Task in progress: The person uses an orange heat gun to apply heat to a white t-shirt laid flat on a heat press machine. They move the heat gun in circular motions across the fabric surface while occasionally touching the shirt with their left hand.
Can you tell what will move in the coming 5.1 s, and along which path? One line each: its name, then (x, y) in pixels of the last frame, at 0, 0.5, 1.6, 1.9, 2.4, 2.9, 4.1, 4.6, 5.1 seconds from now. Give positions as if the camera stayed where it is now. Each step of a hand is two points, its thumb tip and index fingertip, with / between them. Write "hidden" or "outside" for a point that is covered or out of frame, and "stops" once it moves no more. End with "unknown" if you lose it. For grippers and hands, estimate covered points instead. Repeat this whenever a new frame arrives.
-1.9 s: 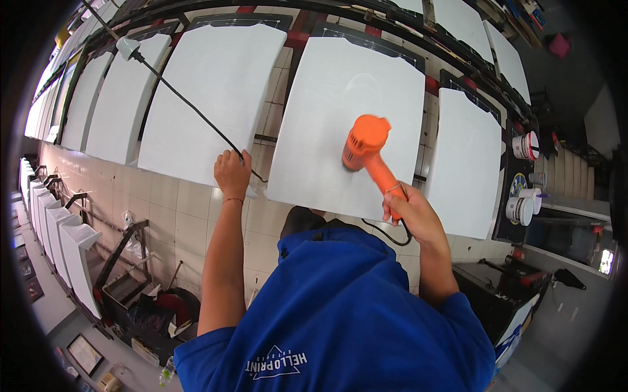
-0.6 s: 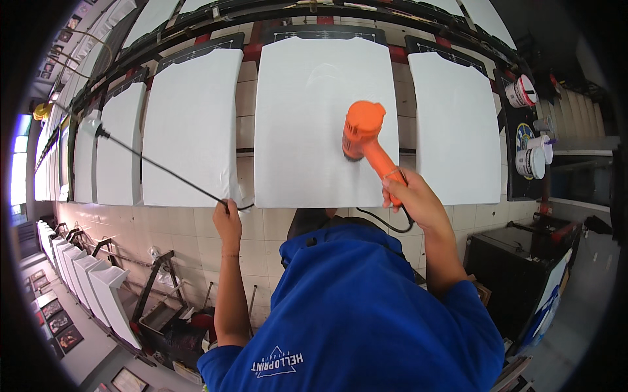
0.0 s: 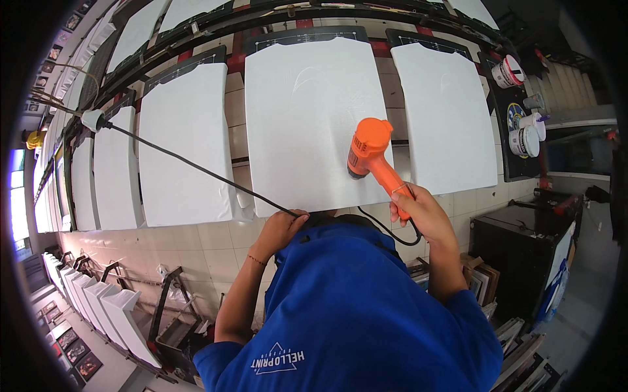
orange heat gun: (373, 154) (383, 147) (390, 135) (376, 112) (358, 83) (333, 43) (487, 133) (464, 54) (446, 46)
black power cord: (211, 173) (208, 179) (182, 147) (182, 147) (182, 147) (182, 147) (363, 169) (316, 170) (347, 147)
left hand: (305, 218)/(304, 217) (303, 214)/(305, 211) (302, 106)/(296, 85) (308, 144)/(307, 121) (291, 105)/(287, 85) (299, 131)/(294, 108) (372, 189)/(373, 194) (347, 194)/(348, 200) (384, 194)/(383, 200)
right hand: (393, 193)/(388, 198) (398, 188)/(393, 192) (393, 177)/(389, 182) (381, 151)/(378, 157) (370, 117)/(368, 128) (337, 72)/(335, 80) (493, 169)/(483, 166) (473, 69)/(466, 77) (458, 69)/(456, 77)

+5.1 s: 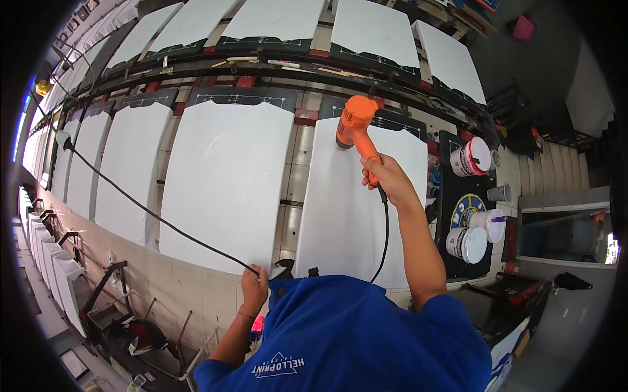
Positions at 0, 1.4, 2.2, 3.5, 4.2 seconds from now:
orange heat gun: (357, 127) (383, 139) (373, 160) (398, 142) (409, 152)
black power cord: (182, 233) hidden (221, 155) (232, 153) hidden
right hand: (363, 158)/(363, 166) (392, 171)/(391, 177) (390, 194)/(389, 197) (406, 172)/(404, 177) (415, 185)/(413, 189)

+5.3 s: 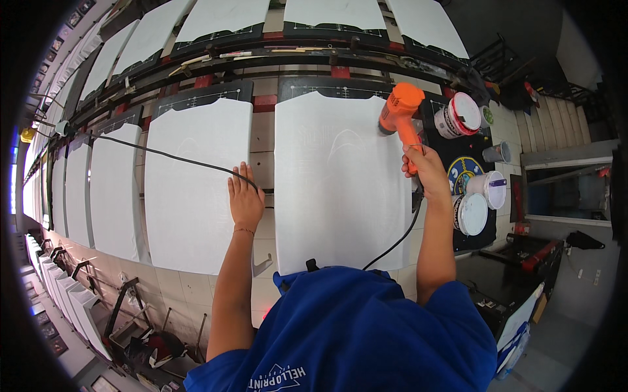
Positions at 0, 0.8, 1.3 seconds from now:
orange heat gun: (402, 114) (404, 129) (416, 138)
left hand: (258, 188)/(247, 166) (257, 189)/(245, 166) (257, 172)/(242, 153)
right hand: (405, 146)/(404, 152) (416, 161)/(412, 165) (412, 173)/(410, 177)

